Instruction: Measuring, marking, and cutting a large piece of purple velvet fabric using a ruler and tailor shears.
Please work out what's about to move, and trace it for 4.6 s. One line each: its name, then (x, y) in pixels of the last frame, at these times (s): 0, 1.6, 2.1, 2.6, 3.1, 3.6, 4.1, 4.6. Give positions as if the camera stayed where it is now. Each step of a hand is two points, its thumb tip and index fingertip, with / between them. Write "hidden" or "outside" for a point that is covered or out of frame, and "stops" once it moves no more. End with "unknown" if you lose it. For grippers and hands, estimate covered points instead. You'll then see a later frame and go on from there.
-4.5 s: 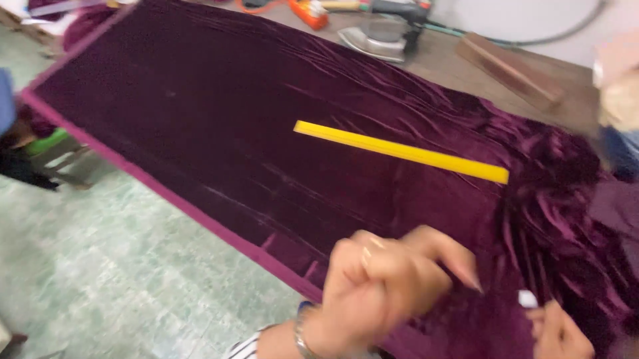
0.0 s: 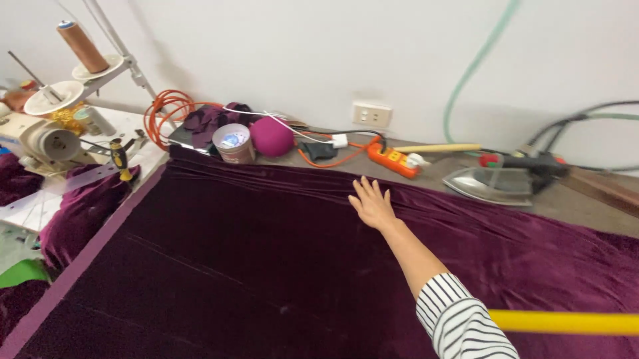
right hand: (351, 197)/(356, 183) (273, 213)/(275, 216) (72, 296)/(84, 306) outside outside outside outside outside

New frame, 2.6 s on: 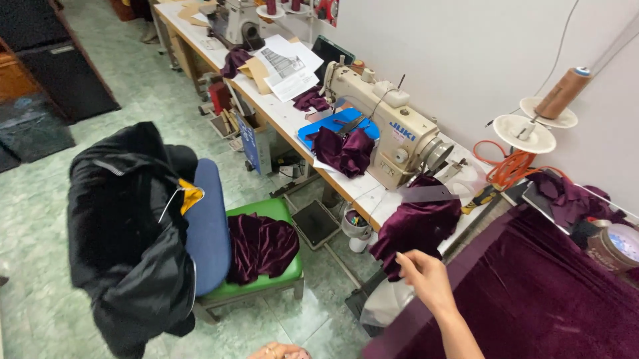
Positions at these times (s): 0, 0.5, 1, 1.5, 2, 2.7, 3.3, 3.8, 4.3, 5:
green-handled tailor shears: (346, 130) (346, 130) (346, 130) (346, 130) (342, 130) (320, 144) (308, 177) (451, 318) outside outside
small crumpled purple velvet piece: (342, 151) (342, 151) (345, 152) (355, 155) (367, 159) (360, 161) stops
left hand: (300, 352)/(309, 353) (295, 198)/(297, 202) (324, 135)/(315, 126) (341, 138)/(342, 137) (327, 145)/(331, 135) (307, 157)/(308, 150) (299, 218)/(308, 207) (406, 326)/(418, 337) outside (403, 300)/(397, 302)
right hand: (398, 255)/(399, 272) (366, 169)/(360, 179) (354, 154)/(349, 161) (349, 133)/(344, 140) (348, 139)/(353, 143) (344, 143)/(343, 145) (364, 201)/(353, 202) (434, 326)/(435, 299) outside outside

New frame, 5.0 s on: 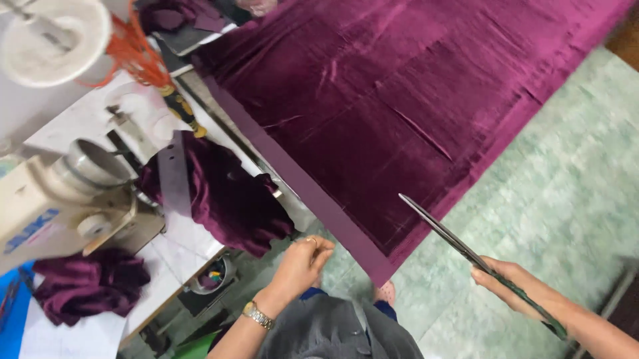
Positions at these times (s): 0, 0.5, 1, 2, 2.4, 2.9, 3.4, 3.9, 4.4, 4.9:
green-handled tailor shears: (477, 262) (506, 328) (486, 334) (478, 329) (458, 310) (455, 307) (456, 309) (480, 326) (515, 287) (322, 354)
left hand: (330, 251)/(330, 254) (347, 251)/(349, 254) (351, 255)/(356, 258) (361, 254)/(371, 245) (352, 263)/(365, 254) (355, 267)/(368, 258) (355, 268)/(367, 258) (357, 267)/(368, 257) (322, 249)/(328, 240) (329, 270)/(333, 271)
right hand: (471, 272)/(483, 288) (507, 339)/(498, 358) (487, 347)/outside (484, 342)/outside (452, 324)/(462, 343) (450, 321)/(450, 337) (454, 324)/(446, 332) (477, 343)/(468, 352) (526, 287)/(474, 274) (312, 345)/(292, 352)

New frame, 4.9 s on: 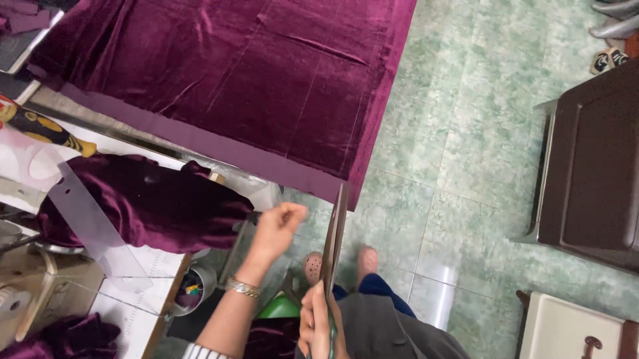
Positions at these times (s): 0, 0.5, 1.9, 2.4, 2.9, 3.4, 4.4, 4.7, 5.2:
green-handled tailor shears: (329, 284) (333, 300) (332, 271) (330, 278) (330, 271) (329, 271) (331, 263) (333, 262) (333, 258)
left hand: (302, 212)/(307, 212) (334, 206)/(333, 213) (334, 211)/(341, 198) (328, 218)/(336, 205) (326, 220)/(332, 205) (326, 212)/(336, 208) (329, 200)/(332, 207) stops
right hand: (317, 284)/(302, 300) (327, 302)/(310, 311) (324, 280)/(313, 278) (323, 274)/(310, 277) (324, 281)/(335, 276) (320, 272)/(311, 285) (324, 261)/(335, 260) (323, 262)/(336, 261) (324, 256)/(338, 257)

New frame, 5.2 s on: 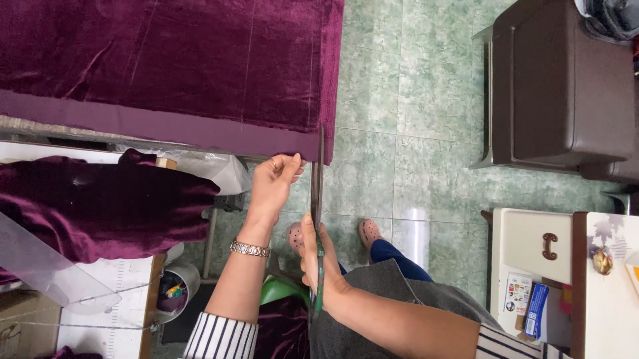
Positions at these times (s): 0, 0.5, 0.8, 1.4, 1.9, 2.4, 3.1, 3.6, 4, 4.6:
green-handled tailor shears: (316, 219) (318, 221) (318, 219) (316, 204) (316, 205) (314, 193) (317, 196) (315, 170) (315, 168) (318, 159)
right hand: (308, 219)/(321, 218) (307, 221)/(302, 219) (308, 215)/(299, 240) (307, 198)/(300, 232) (306, 196)/(306, 232) (305, 184)/(300, 219) (306, 187)/(306, 224) (304, 162)/(300, 192) (305, 162)/(300, 193) (309, 152)/(299, 183)

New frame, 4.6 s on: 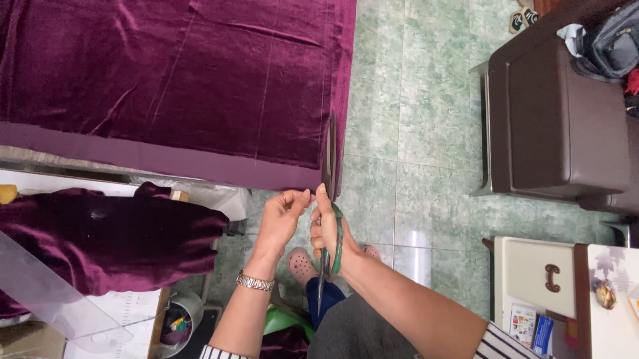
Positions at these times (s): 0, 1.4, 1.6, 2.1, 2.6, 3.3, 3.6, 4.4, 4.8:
green-handled tailor shears: (329, 193) (331, 185) (332, 175) (340, 178) (401, 199) (424, 171) (423, 164) (398, 172) (396, 174)
right hand: (321, 187)/(310, 216) (327, 174)/(315, 208) (322, 165)/(314, 200) (333, 169)/(327, 203) (398, 187)/(408, 228) (425, 163)/(423, 198) (425, 155)/(416, 182) (401, 173)/(402, 197) (404, 177)/(399, 191)

